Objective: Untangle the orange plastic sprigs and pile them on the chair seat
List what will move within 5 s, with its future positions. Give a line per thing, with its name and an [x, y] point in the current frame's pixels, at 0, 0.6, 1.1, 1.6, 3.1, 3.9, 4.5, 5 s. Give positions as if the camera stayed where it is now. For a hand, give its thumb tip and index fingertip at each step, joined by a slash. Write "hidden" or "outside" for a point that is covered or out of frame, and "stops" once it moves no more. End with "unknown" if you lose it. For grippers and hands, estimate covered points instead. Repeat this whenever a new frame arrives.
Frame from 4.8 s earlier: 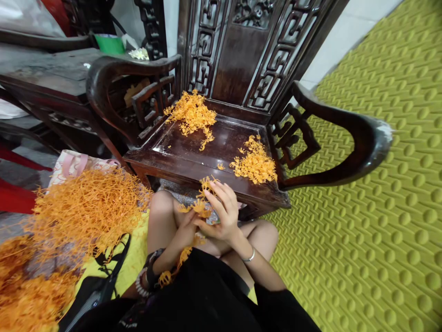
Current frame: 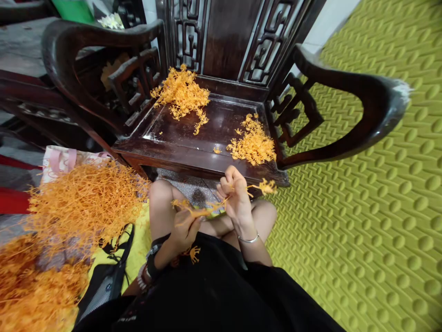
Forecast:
orange plastic sprig: [204, 210] [207, 225] [208, 233] [188, 225] [173, 210] [185, 213] [193, 221] [191, 217]
left hand: [199, 217]/[207, 218] [199, 234]/[210, 242] [200, 238]/[213, 250] [177, 214]/[180, 224] [173, 186]/[178, 187] [185, 175]/[182, 191] [205, 201]/[196, 219] [202, 197]/[197, 209]
right hand: [241, 177]/[231, 185] [304, 164]/[281, 199] [288, 156]/[299, 183] [296, 159]/[259, 179] [259, 131]/[254, 144] [226, 154]/[210, 162] [245, 161]/[217, 178] [202, 206]/[206, 212]

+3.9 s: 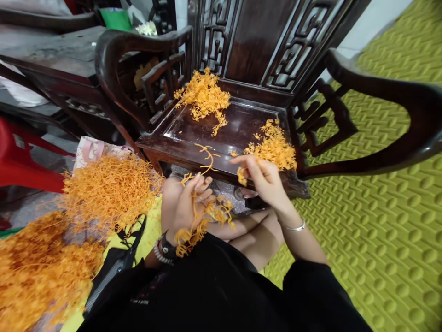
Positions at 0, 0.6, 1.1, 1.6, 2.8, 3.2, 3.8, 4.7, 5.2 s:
orange plastic sprig: [200, 210] [209, 219] [206, 215] [189, 210] hidden [121, 223] [151, 218] [192, 202] [193, 205]
left hand: [203, 174]/[199, 189] [223, 200]/[211, 218] [219, 197]/[212, 208] [194, 190]/[191, 202] unknown
right hand: [247, 157]/[230, 164] [268, 166]/[236, 180] [219, 205]/[221, 213] [289, 137]/[290, 154] [281, 115]/[271, 126] [129, 176]/[131, 169] [164, 191]/[174, 197] [212, 170]/[210, 181] [220, 162]/[217, 179]

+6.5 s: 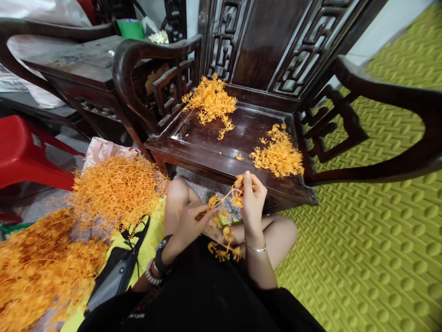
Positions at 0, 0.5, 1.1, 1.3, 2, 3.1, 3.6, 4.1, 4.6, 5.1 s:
orange plastic sprig: [224, 217] [223, 225] [211, 201] [219, 198] [230, 206] [204, 239] [221, 197] [225, 197] [224, 204] [227, 222]
left hand: [217, 209]/[213, 219] [215, 224]/[216, 239] [196, 200]/[203, 209] [204, 197]/[212, 205] [229, 214]/[230, 225] [196, 210]/[193, 225] [219, 197]/[218, 214] [224, 192]/[219, 211] [227, 199]/[220, 215] [225, 203]/[219, 218]
right hand: [247, 172]/[239, 183] [269, 164]/[262, 195] [285, 143]/[290, 149] [284, 137]/[289, 150] [250, 161]/[241, 185] unknown

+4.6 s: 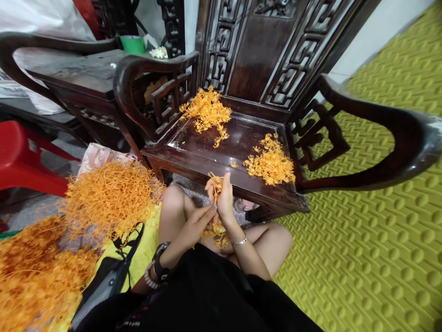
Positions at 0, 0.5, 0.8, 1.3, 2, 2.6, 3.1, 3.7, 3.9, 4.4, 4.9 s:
orange plastic sprig: [216, 210] [219, 228] [221, 227] [230, 238] [209, 201] [211, 207] [209, 217] [197, 203] [213, 221] [209, 183] [210, 189]
left hand: [219, 206]/[213, 222] [217, 210]/[212, 224] [221, 214]/[214, 230] [223, 231]/[215, 251] [209, 203]/[213, 199] [210, 207]/[215, 198] [207, 215]/[199, 233] [186, 212]/[179, 229] [194, 210]/[191, 224] [199, 193]/[198, 207] [210, 203]/[205, 216]
right hand: [229, 171]/[207, 190] [216, 191]/[217, 198] [256, 188]/[239, 197] [320, 181]/[281, 200] [275, 156]/[279, 159] [220, 202]/[213, 206] [228, 189]/[243, 209] [289, 141]/[285, 158] [279, 148]/[279, 152] [259, 176]/[248, 165] [232, 172]/[224, 188]

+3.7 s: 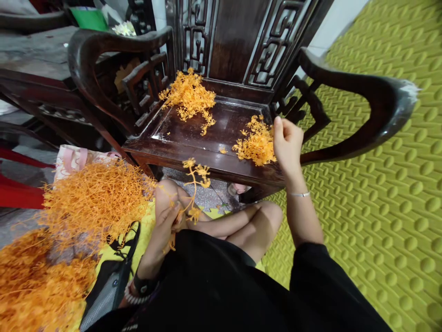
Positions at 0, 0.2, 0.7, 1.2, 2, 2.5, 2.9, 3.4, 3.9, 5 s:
orange plastic sprig: [191, 194] [210, 209] [201, 171] [203, 178] [187, 202] [202, 181] [182, 204] hidden hidden hidden
tangled bunch of orange sprigs: [187, 95] [187, 95] [187, 95] [187, 95] [187, 95] [187, 95] [187, 95] [187, 95] [187, 95] [196, 89]
left hand: [181, 204]/[177, 222] [189, 201]/[188, 214] [192, 183]/[193, 197] [205, 191]/[202, 205] [179, 202]/[174, 221] [187, 193]/[186, 211] [191, 207]/[190, 220] [103, 188]/[107, 195] unknown
right hand: [277, 118]/[274, 137] [267, 129]/[267, 133] [250, 157]/[238, 148] [224, 157]/[217, 174] [299, 113]/[298, 140] [245, 138]/[239, 143] [211, 148]/[223, 171] [276, 115]/[277, 126] [206, 120]/[212, 114] unknown

